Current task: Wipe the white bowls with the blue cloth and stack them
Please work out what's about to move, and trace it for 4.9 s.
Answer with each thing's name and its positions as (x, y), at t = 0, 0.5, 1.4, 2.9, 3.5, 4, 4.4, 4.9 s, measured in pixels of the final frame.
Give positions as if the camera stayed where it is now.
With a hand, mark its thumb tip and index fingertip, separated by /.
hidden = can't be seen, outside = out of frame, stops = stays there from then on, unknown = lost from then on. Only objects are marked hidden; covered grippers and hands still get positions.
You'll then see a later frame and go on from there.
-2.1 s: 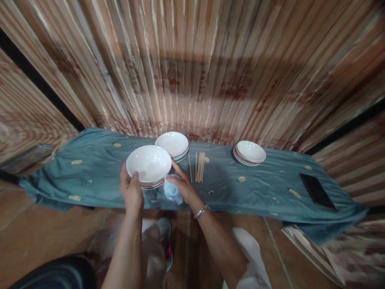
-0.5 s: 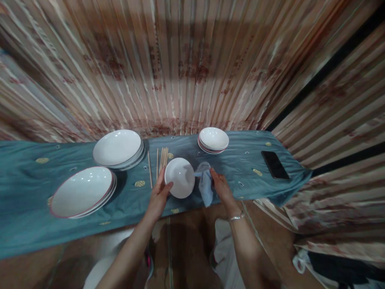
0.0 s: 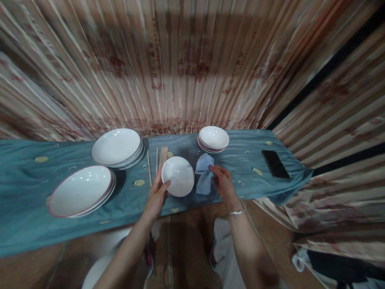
blue cloth: (204, 174) (199, 176) hidden (207, 181) (209, 162) (183, 173) (173, 183) (175, 164)
right hand: (210, 166)/(212, 169) (218, 158)/(199, 166) unknown

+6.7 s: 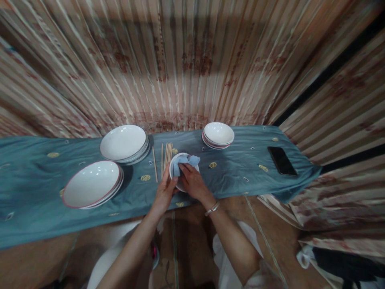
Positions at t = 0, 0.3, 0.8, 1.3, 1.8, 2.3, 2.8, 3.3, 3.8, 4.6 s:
blue cloth: (183, 164) (187, 165) (183, 177) (179, 169) (186, 157) (192, 161) (190, 177) (184, 186) (176, 169) (190, 160)
right hand: (183, 176)/(177, 165) (186, 177)/(182, 172) (185, 182)/(179, 185) (178, 179)/(170, 176) (182, 173)/(180, 157) (192, 173)/(188, 162) (194, 178)/(192, 179) (182, 187)/(177, 186) (182, 182)/(172, 168) (193, 166)/(191, 154)

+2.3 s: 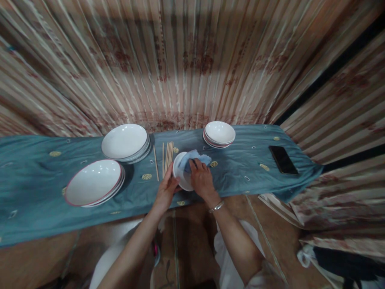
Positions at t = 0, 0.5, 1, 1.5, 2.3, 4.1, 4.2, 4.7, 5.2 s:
blue cloth: (193, 160) (190, 176) (185, 185) (177, 168) (190, 159) (189, 194) (187, 192) (182, 176) (187, 185)
right hand: (193, 172)/(189, 160) (195, 177)/(192, 178) (183, 185)/(178, 185) (183, 181)/(173, 167) (193, 165)/(192, 153) (185, 189)/(183, 187) (183, 187)/(180, 185) (182, 169)/(179, 171) (185, 181)/(180, 184)

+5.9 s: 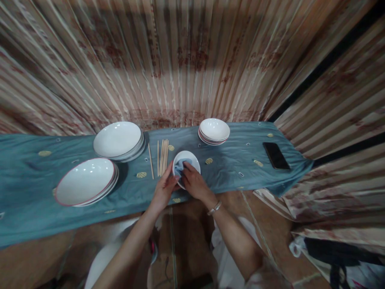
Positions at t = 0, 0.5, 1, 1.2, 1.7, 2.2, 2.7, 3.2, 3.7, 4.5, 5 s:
blue cloth: (181, 168) (184, 176) (180, 175) (179, 170) (177, 160) (191, 160) (196, 171) (186, 183) (177, 178) (184, 171) (186, 189)
left hand: (180, 175)/(173, 161) (180, 174)/(173, 161) (179, 173)/(172, 162) (179, 173)/(173, 161) (180, 175)/(173, 161) (180, 175)/(173, 162) (180, 174)/(172, 161) (179, 174)/(173, 161) (170, 170)/(174, 162) (183, 179)/(174, 161) (183, 178)/(174, 161)
right hand: (183, 176)/(177, 170) (188, 182)/(180, 184) (181, 179)/(172, 176) (179, 175)/(171, 166) (181, 167)/(175, 154) (195, 164)/(189, 159) (201, 176)/(197, 173) (190, 186)/(186, 188) (175, 180)/(176, 180) (187, 176)/(185, 175) (183, 190)/(180, 184)

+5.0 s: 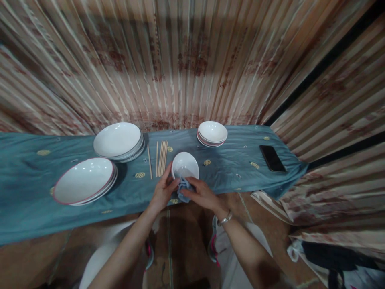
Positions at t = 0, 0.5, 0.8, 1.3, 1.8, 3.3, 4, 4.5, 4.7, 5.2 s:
white bowl with red flower pattern: (185, 169) (184, 168) (180, 167) (179, 167) (177, 161) (167, 163) (176, 159) (179, 161) stops
blue cloth: (184, 189) (188, 181) (195, 172) (204, 158) (169, 160) hidden (168, 172) (175, 156) (185, 149) (192, 152)
left hand: (181, 178)/(172, 162) (180, 180)/(172, 160) (179, 180)/(184, 169) (177, 171)/(176, 169) (168, 165)/(169, 164) (156, 162)/(161, 156) (163, 163)/(168, 161) (164, 161)/(175, 161) (175, 165)/(177, 167) (168, 162)/(171, 163)
right hand: (181, 191)/(178, 184) (189, 186)/(183, 181) (197, 178)/(193, 172) (203, 169)/(200, 161) (174, 175)/(172, 158) unknown

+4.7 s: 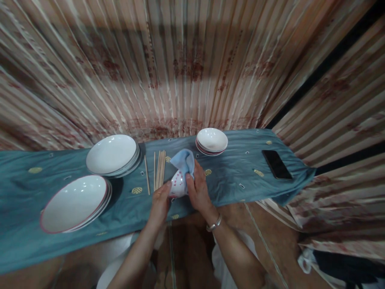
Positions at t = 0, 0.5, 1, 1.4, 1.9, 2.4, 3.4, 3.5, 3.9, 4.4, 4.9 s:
white bowl with red flower pattern: (179, 181) (178, 178) (170, 177) (168, 177) (163, 177) (167, 173) (170, 179) (170, 184) (175, 180) (168, 177) (163, 180)
blue cloth: (183, 162) (191, 163) (189, 167) (186, 174) (174, 184) (159, 190) (168, 172) (171, 166) (184, 160) (186, 170) (174, 172)
left hand: (173, 181)/(175, 183) (165, 178)/(169, 178) (154, 178)/(159, 169) (152, 178)/(158, 170) (149, 178)/(156, 167) (146, 178)/(162, 173) (157, 177)/(170, 173) (163, 179)/(170, 177) (167, 180)/(170, 179) (153, 177)/(157, 170) (150, 178)/(156, 169)
right hand: (188, 176)/(189, 160) (195, 167)/(189, 162) (190, 176)/(188, 167) (179, 185)/(184, 172) (168, 204)/(176, 184) (169, 205)/(161, 191) (172, 186)/(171, 168) (176, 180)/(176, 163) (187, 167)/(183, 162) (187, 172)/(182, 173) (181, 181)/(177, 170)

